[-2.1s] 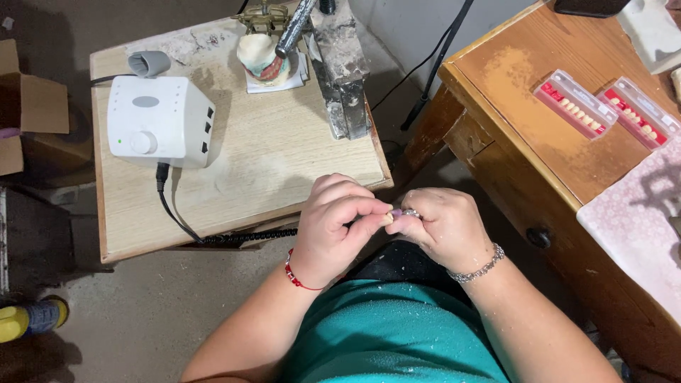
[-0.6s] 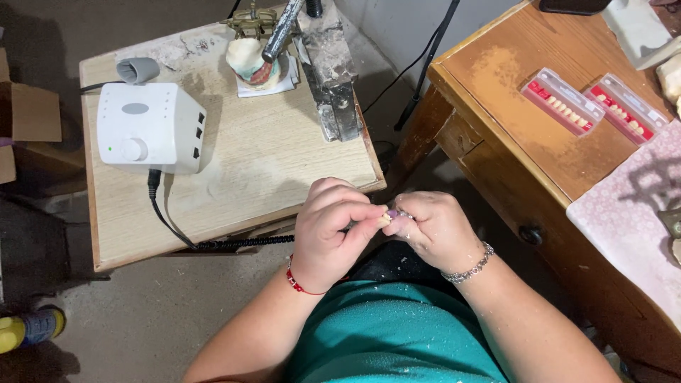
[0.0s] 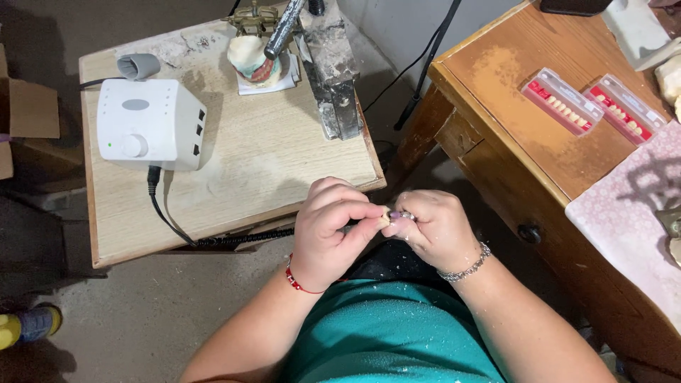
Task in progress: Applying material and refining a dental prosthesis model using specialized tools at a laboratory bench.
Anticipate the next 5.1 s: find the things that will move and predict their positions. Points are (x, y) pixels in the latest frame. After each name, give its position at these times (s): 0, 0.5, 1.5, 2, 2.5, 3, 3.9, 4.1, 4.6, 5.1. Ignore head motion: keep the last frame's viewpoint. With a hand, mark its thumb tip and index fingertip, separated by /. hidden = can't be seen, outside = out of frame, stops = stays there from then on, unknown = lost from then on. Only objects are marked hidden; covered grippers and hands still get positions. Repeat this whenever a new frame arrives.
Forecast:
small ivory denture tooth: (384, 219) (382, 219) (383, 216) (388, 217) (389, 219) (387, 226) (385, 239) stops
rotary handpiece with purple grinding bur: (408, 216) (402, 217) (405, 219) (434, 211) (436, 226) (442, 246) (407, 232) stops
left hand: (385, 214)/(383, 209) (384, 213)/(382, 209) (385, 213)/(380, 209) (384, 215)/(389, 208) (393, 222)/(385, 209) (396, 230)/(379, 216) (389, 235)/(375, 225) stops
right hand: (380, 224)/(400, 224) (379, 220)/(393, 227) (383, 223)/(394, 228) (390, 216)/(390, 214) (391, 222)/(392, 219) (396, 230)/(390, 230) (381, 246)/(404, 237) (381, 243)/(404, 237) stops

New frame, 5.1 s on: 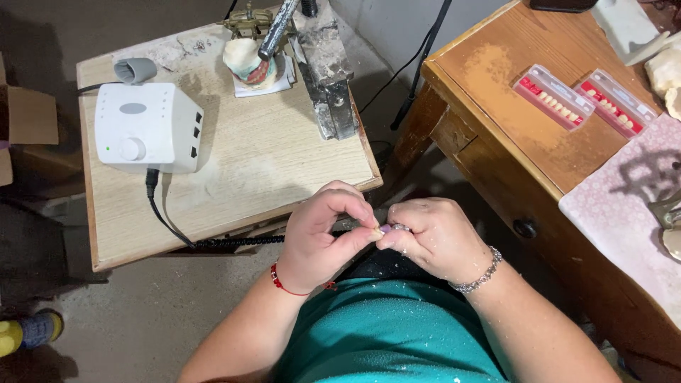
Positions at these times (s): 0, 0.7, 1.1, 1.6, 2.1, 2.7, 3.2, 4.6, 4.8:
rotary handpiece with purple grinding bur: (400, 228) (401, 223) (402, 225) (402, 226) (399, 226) (399, 226) (399, 226) (413, 217) (418, 217)
left hand: (380, 229)/(366, 218) (379, 222)/(370, 215) (381, 229)/(372, 216) (382, 230)/(369, 216) (380, 230)/(363, 220) (379, 228)/(361, 219) (380, 227)/(361, 217) (375, 233)/(384, 235) (377, 229)/(389, 232)

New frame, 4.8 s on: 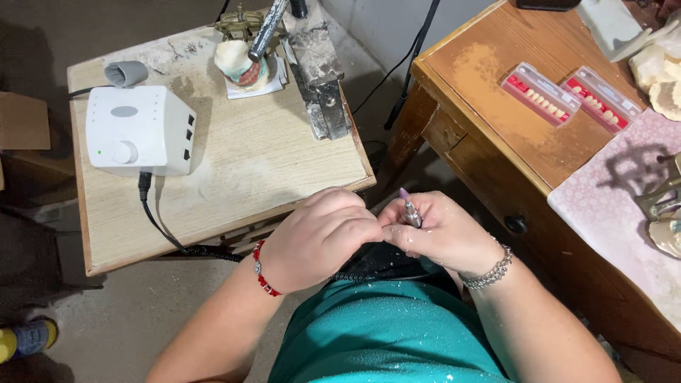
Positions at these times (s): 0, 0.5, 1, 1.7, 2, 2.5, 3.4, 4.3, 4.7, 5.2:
small ivory denture tooth: hidden hidden hidden (372, 219) (371, 221) (375, 219) (379, 244) (380, 243) (378, 238) (379, 237)
rotary handpiece with purple grinding bur: (412, 215) (400, 215) (418, 214) (423, 241) (420, 250) (431, 252) (403, 234) stops
left hand: (371, 227)/(383, 230) (372, 233)/(385, 234) (372, 221)/(382, 222) (375, 222)/(355, 207) (379, 227)/(356, 209) (382, 226)/(355, 211) (386, 244)/(363, 234) (387, 242)/(365, 232) (382, 236)/(364, 228) (383, 235)/(362, 227)
right hand: (381, 236)/(386, 236) (382, 235)/(380, 230) (379, 226)/(379, 221) (380, 230)/(373, 221) (390, 248)/(375, 218) (387, 234)/(378, 219) (379, 261)/(392, 240) (380, 257)/(393, 237) (379, 253)/(394, 234) (378, 249)/(397, 232)

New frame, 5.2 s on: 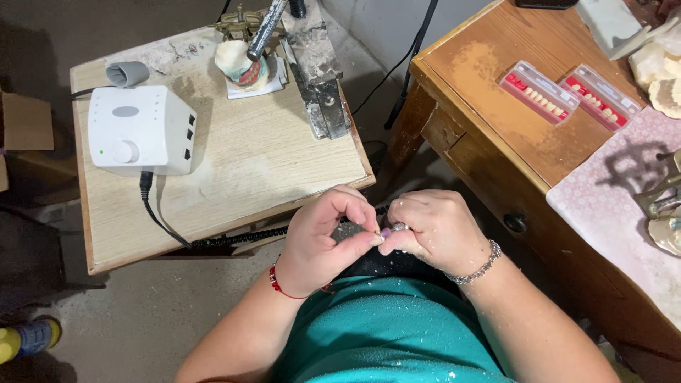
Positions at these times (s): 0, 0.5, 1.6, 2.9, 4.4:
rotary handpiece with purple grinding bur: (400, 228) (400, 227) (399, 224) (397, 226) (409, 207)
left hand: (381, 233)/(361, 225) (383, 232)/(360, 224) (383, 230)/(356, 223) (382, 230)/(353, 227) (378, 228)/(378, 226)
right hand: (376, 247)/(395, 230) (379, 247)/(395, 228) (381, 239)/(395, 229) (379, 244)/(390, 232) (382, 229)/(380, 229)

